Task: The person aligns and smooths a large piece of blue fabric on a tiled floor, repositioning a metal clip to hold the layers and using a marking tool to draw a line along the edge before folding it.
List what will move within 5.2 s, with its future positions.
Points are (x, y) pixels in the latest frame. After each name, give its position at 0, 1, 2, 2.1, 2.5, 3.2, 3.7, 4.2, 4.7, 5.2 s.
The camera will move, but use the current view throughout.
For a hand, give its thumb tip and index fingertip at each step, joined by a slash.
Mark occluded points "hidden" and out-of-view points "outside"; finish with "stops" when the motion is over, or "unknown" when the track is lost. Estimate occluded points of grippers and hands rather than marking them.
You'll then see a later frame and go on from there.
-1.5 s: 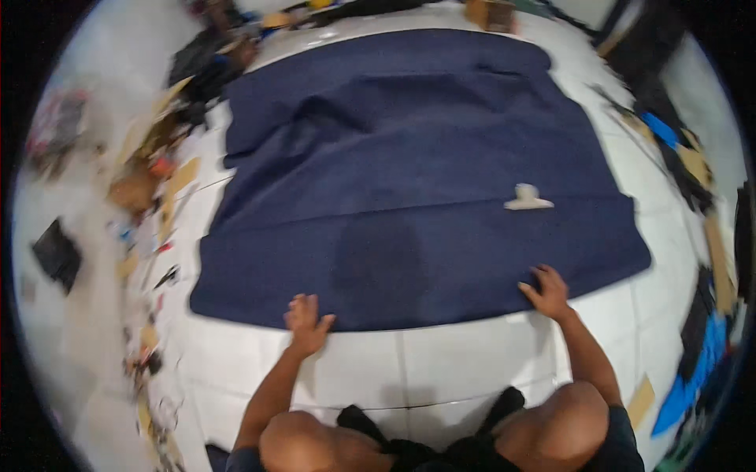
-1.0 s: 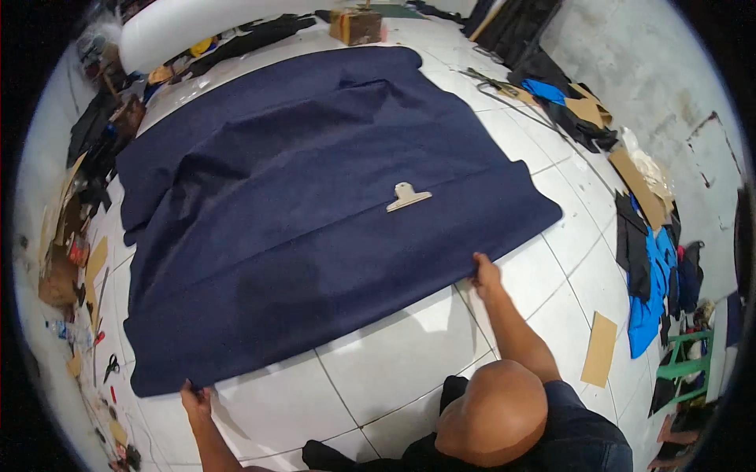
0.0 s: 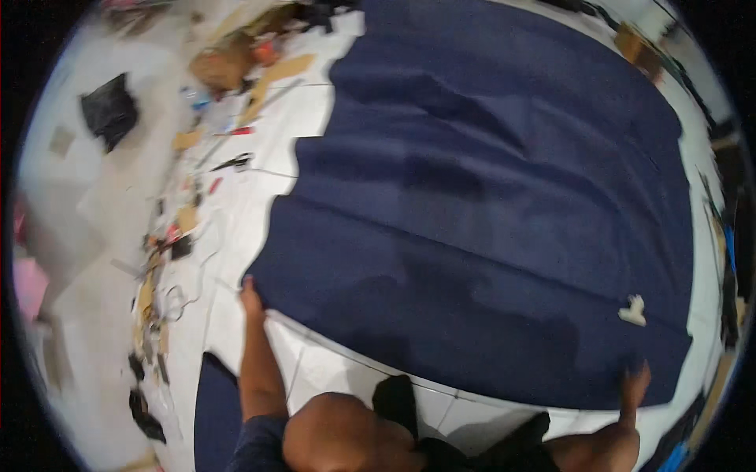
large navy blue fabric sheet: (484, 201) (516, 218) (612, 253) (612, 253) (612, 253) (612, 253) (563, 269) (547, 238) (545, 252) (547, 183)
large metal bulldog clip: (633, 312) (633, 312) (633, 312) (633, 312) (615, 313) (578, 438) (578, 422) (580, 410) (621, 436) (628, 289)
left hand: (251, 271)/(258, 271) (237, 262)/(227, 269) (429, 321)/(425, 279) (430, 325)/(425, 273) (429, 329)/(427, 269) (428, 321)/(436, 273) (305, 305)/(297, 303) (312, 321)/(315, 322) (256, 306)/(262, 297) (414, 273)/(396, 240)
right hand: (625, 369)/(641, 355) (589, 315)/(599, 296) (665, 361)/(666, 370) (654, 329)/(659, 328) (620, 285)/(622, 286) (597, 433)/(581, 439) (578, 434)/(570, 436) (607, 409)/(596, 408) (659, 407)/(648, 406) (592, 332)/(612, 319)

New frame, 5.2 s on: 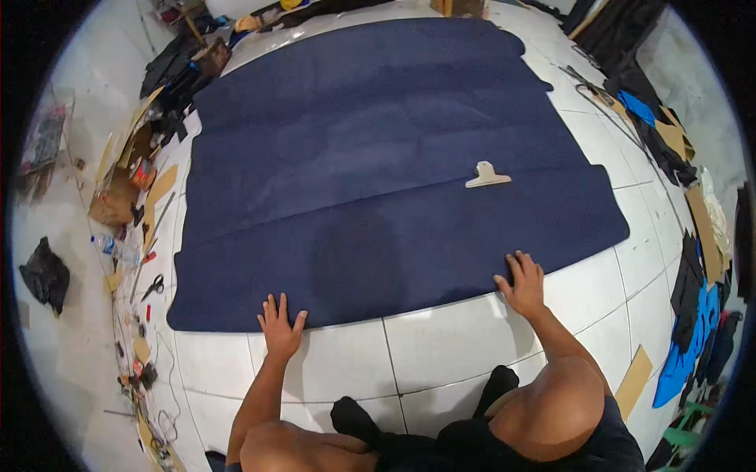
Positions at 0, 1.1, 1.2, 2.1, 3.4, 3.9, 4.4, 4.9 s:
large navy blue fabric sheet: (384, 177) (346, 211) (344, 212) (335, 234) (436, 193) (485, 197) stops
left hand: (304, 312)/(280, 294) (225, 355)/(235, 355) (216, 354)/(227, 355) (196, 376)/(204, 382) (245, 342)/(245, 343) (411, 268)/(404, 242) (468, 263)/(457, 233) (465, 265)/(456, 234)
right hand: (498, 275)/(513, 252) (566, 279)/(577, 273) (566, 273)/(579, 260) (475, 230)/(476, 225) (557, 313)/(555, 318) (497, 317)/(510, 290) (620, 262)/(629, 265) (595, 199)/(608, 200)

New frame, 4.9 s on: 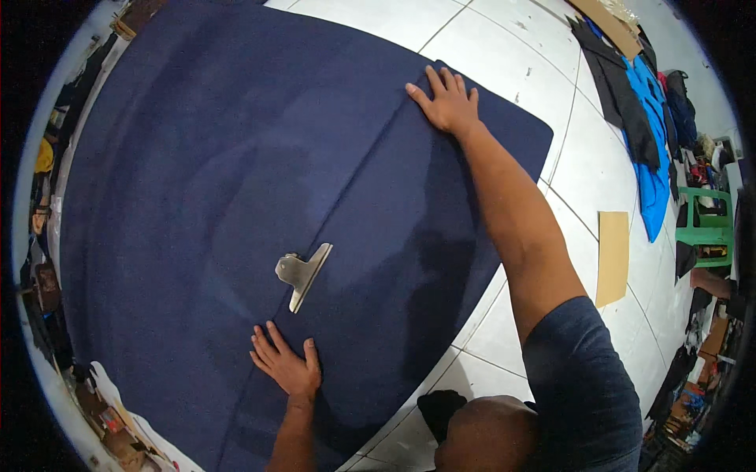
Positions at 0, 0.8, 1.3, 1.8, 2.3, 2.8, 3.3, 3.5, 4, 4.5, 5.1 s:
large navy blue fabric sheet: (278, 218) (269, 217) (260, 218) (260, 218) (260, 218) (260, 218) (257, 315) (241, 288) (226, 329) (190, 284) (193, 275)
large metal bulldog clip: (302, 275) (302, 275) (302, 275) (306, 284) (360, 333) (483, 352) (444, 339) (449, 342) (487, 377) (219, 336) (219, 336)
left hand: (305, 336)/(266, 320) (306, 335)/(269, 319) (309, 334)/(270, 319) (308, 334)/(271, 318) (309, 334)/(271, 316) (273, 471)/(264, 465) outside outside outside (254, 445)/(235, 446) (240, 462)/(246, 456)
right hand: (408, 87)/(432, 66) (542, 113)/(550, 128) (451, 130)/(461, 118) (271, 267)/(278, 258) (348, 335)/(370, 301) (503, 340)/(495, 338) (471, 324)/(465, 333) (476, 309)/(475, 313) (510, 291)/(493, 281) (316, 348)/(304, 318) (354, 284)/(377, 276)

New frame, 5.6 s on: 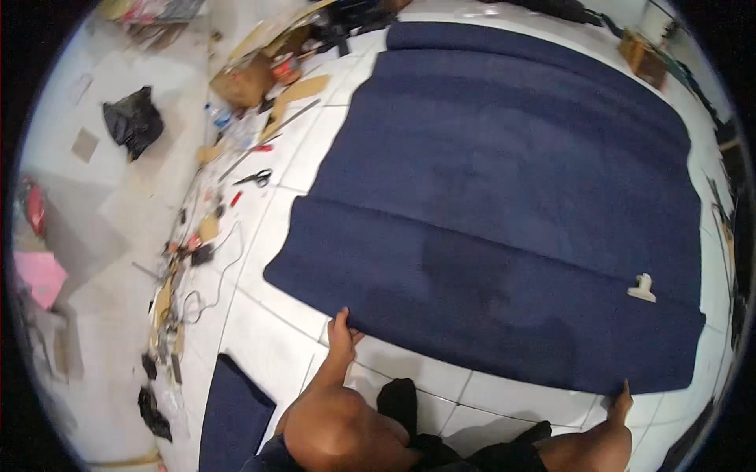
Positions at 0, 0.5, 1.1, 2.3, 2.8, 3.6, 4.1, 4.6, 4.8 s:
large navy blue fabric sheet: (502, 201) (503, 206) (504, 224) (601, 264) (601, 264) (601, 264) (601, 264) (576, 283) (583, 286)
large metal bulldog clip: (643, 289) (643, 289) (643, 289) (643, 289) (643, 289) (645, 295) (621, 409) (581, 439) (595, 418)
left hand: (340, 302)/(344, 308) (268, 263)/(274, 267) (259, 287)/(262, 294) (424, 328)/(417, 296) (423, 328)/(415, 295) (426, 333)/(416, 292) (427, 329)/(423, 295) (323, 302)/(306, 302) (321, 305)/(324, 313)
right hand: (627, 375)/(621, 377) (610, 293)/(616, 273) (605, 296)/(610, 286) (542, 381)/(560, 356) (663, 379)/(669, 384) (650, 269)/(645, 279) (632, 398)/(624, 407) (583, 449)/(571, 451) (593, 430)/(582, 431)

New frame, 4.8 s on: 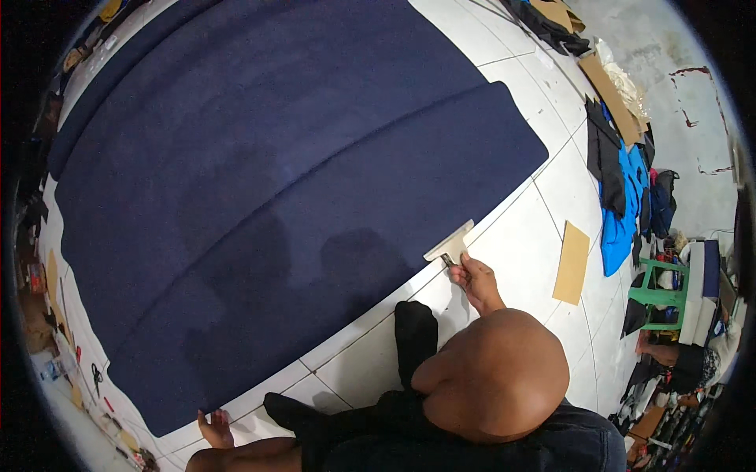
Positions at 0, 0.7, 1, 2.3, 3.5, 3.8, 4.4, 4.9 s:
large navy blue fabric sheet: (283, 183) (238, 196) (215, 182) (206, 167) (189, 223) (180, 219) (252, 165) (252, 165)
large metal bulldog clip: (451, 244) (479, 251) (492, 136) (377, 108) stops
left hand: (194, 407)/(204, 406) (195, 424)/(196, 418) (108, 394)/(114, 389) (202, 372)/(207, 366) (168, 428)/(177, 428) (176, 428)/(185, 433) (218, 382)/(192, 384) (217, 376)/(194, 374)
right hand: (467, 252)/(458, 261) (495, 218)/(483, 219) (508, 114)/(497, 123) (450, 172)/(447, 176) (327, 150)/(324, 146) (319, 157)/(317, 152) (337, 286)/(323, 253) (450, 183)/(468, 166)

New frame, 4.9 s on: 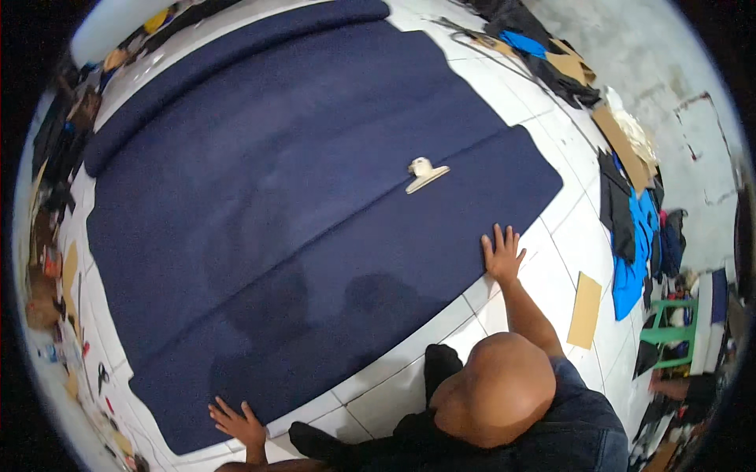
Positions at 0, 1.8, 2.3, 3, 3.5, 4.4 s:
large navy blue fabric sheet: (307, 206) (317, 227) (323, 227) (270, 246) (257, 191) (247, 204)
large metal bulldog clip: (425, 176) (488, 318) (471, 277) (513, 306) (385, 168) (385, 168)
left hand: (241, 401)/(216, 395) (215, 428)/(223, 433) (219, 426)/(227, 425) (191, 460)/(193, 451) (221, 360)/(198, 351) (212, 403)/(217, 396)
right hand: (479, 239)/(494, 224) (507, 310)/(498, 319) (487, 286)/(478, 294) (531, 263)/(519, 266) (417, 249)/(425, 233) (467, 231)/(465, 239)

